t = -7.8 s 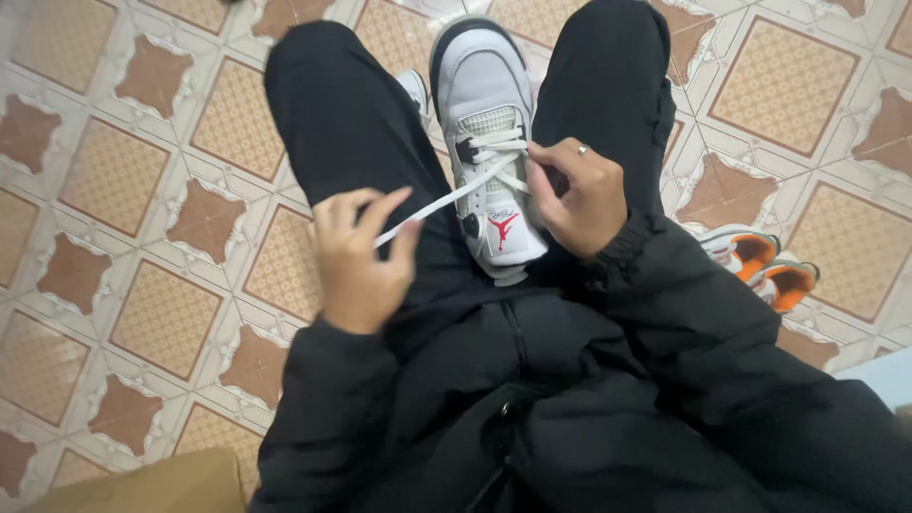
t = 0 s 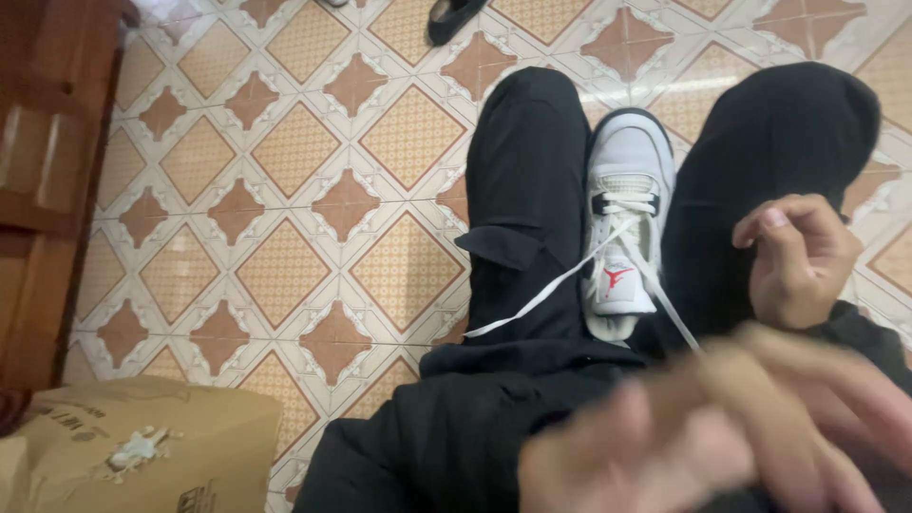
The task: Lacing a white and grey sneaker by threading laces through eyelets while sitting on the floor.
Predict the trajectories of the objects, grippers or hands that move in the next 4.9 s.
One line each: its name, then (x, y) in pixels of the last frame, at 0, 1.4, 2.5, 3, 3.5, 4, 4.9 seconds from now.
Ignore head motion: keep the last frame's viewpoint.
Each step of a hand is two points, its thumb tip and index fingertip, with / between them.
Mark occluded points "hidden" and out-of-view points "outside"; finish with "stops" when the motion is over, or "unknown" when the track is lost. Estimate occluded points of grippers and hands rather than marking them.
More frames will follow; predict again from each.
white shoelace: (621, 228) (621, 228) (632, 211) (631, 219) (647, 225) (660, 229) (688, 229)
right hand: (768, 212)/(764, 223) (721, 215)/(714, 227) (641, 229)/(647, 209) (637, 231)/(650, 218) (667, 226)/(670, 222) (681, 217)/(680, 213) (724, 211)/(724, 206)

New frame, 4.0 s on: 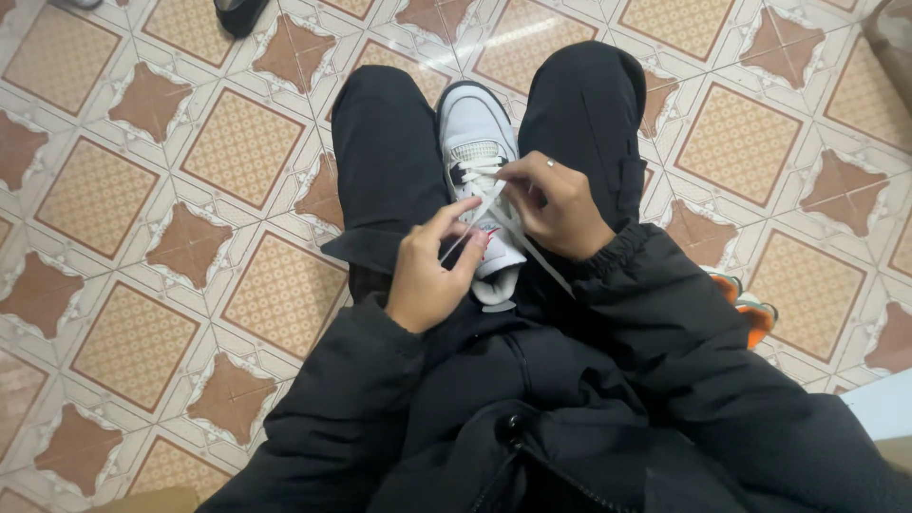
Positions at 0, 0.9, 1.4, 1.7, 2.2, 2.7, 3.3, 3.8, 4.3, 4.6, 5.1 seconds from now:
white shoelace: (487, 197) (508, 193) (505, 199) (505, 193) (509, 194) (520, 197) (535, 192) (529, 199) (526, 191) (526, 175) (521, 191)
left hand: (478, 236)/(480, 199) (476, 239)/(479, 228) (453, 243)/(457, 231) (434, 238)/(438, 224) (435, 241)/(437, 234) (433, 239)/(429, 241) (439, 207)/(441, 212) (437, 211)/(434, 217) (446, 200)/(448, 201) (466, 178)/(471, 168) (465, 181)/(471, 173)
right hand: (503, 180)/(500, 177) (531, 167)/(530, 163) (565, 147)/(564, 147) (580, 138)/(579, 140) (622, 121)/(612, 126) (678, 124)/(665, 127) (793, 144)/(767, 143) (893, 176)/(877, 161) (887, 208)/(872, 215) (890, 187)/(869, 187) (740, 172)/(741, 178)

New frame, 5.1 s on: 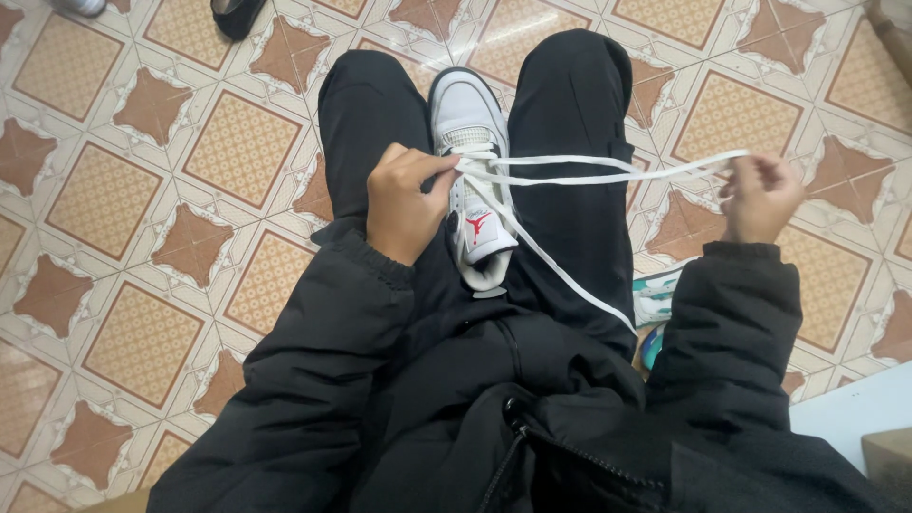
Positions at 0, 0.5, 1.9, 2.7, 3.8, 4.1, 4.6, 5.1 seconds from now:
white shoelace: (513, 178) (497, 169) (476, 194) (477, 195) (478, 195) (478, 196) (475, 197) (469, 182)
left hand: (454, 168)/(459, 159) (448, 166)/(455, 155) (455, 200)/(454, 198) (458, 196)/(458, 197) (455, 196)/(456, 195) (451, 198)/(454, 195) (458, 202)/(454, 199) (452, 201)/(441, 180)
right hand: (735, 154)/(736, 161) (601, 259)/(606, 247) (461, 226)/(484, 233) (457, 225)/(480, 232) (457, 224)/(479, 233) (456, 227)/(472, 234) (458, 229)/(472, 233) (457, 216)/(454, 219)

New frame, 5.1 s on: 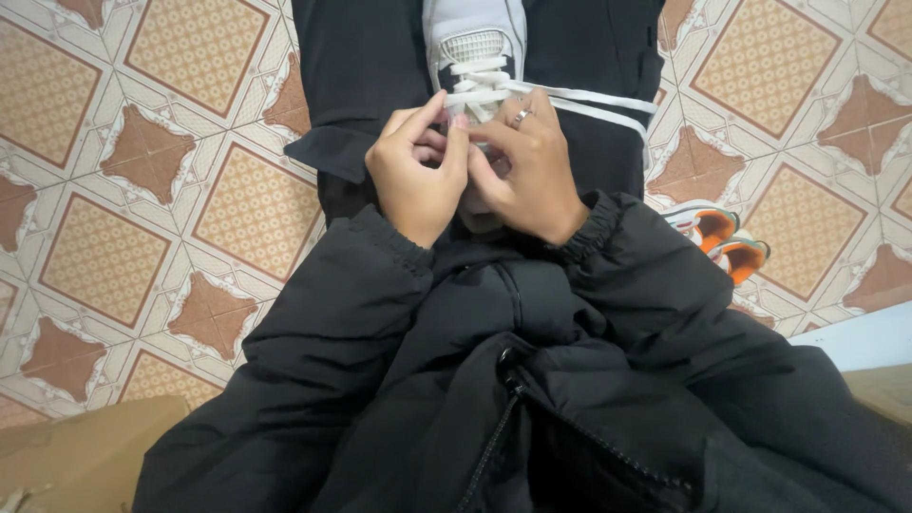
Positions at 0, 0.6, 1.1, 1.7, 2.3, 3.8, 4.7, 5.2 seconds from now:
white shoelace: (482, 94) (469, 86) (459, 92) (454, 84) (460, 88) (474, 120) (481, 126) (488, 129)
left hand: (458, 118)/(446, 90) (446, 131)/(433, 87) (429, 133)/(431, 97) (432, 134)/(429, 94) (434, 127)/(440, 97) (436, 122)/(440, 104) (427, 121)/(434, 105) (421, 121)/(428, 106)
right hand: (465, 138)/(459, 141) (470, 124)/(466, 103) (470, 124)/(458, 115) (451, 97)/(453, 109) (467, 104)/(478, 119) (514, 176)/(526, 190) (779, 338)/(778, 333) unknown

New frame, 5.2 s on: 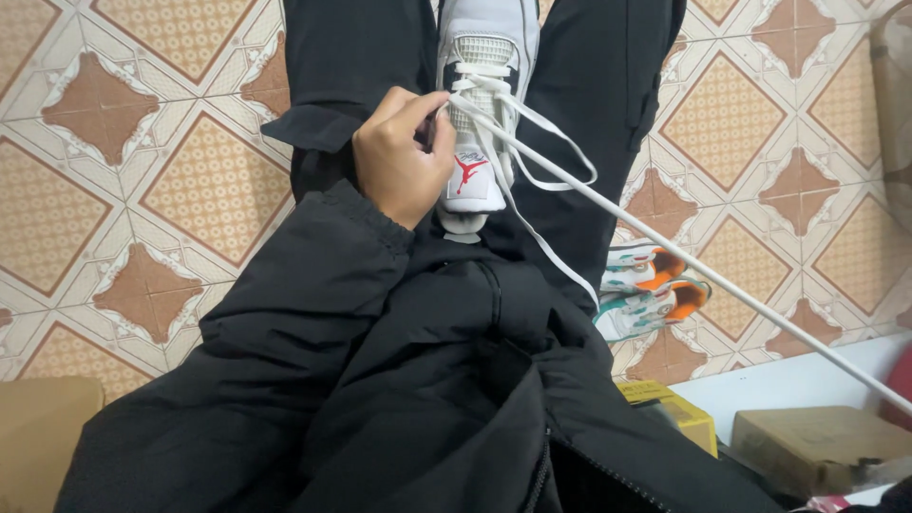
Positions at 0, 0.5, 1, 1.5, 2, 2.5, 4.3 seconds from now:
white shoelace: (502, 131) (502, 124) (498, 121) (474, 96) (469, 99) (468, 103) (504, 89)

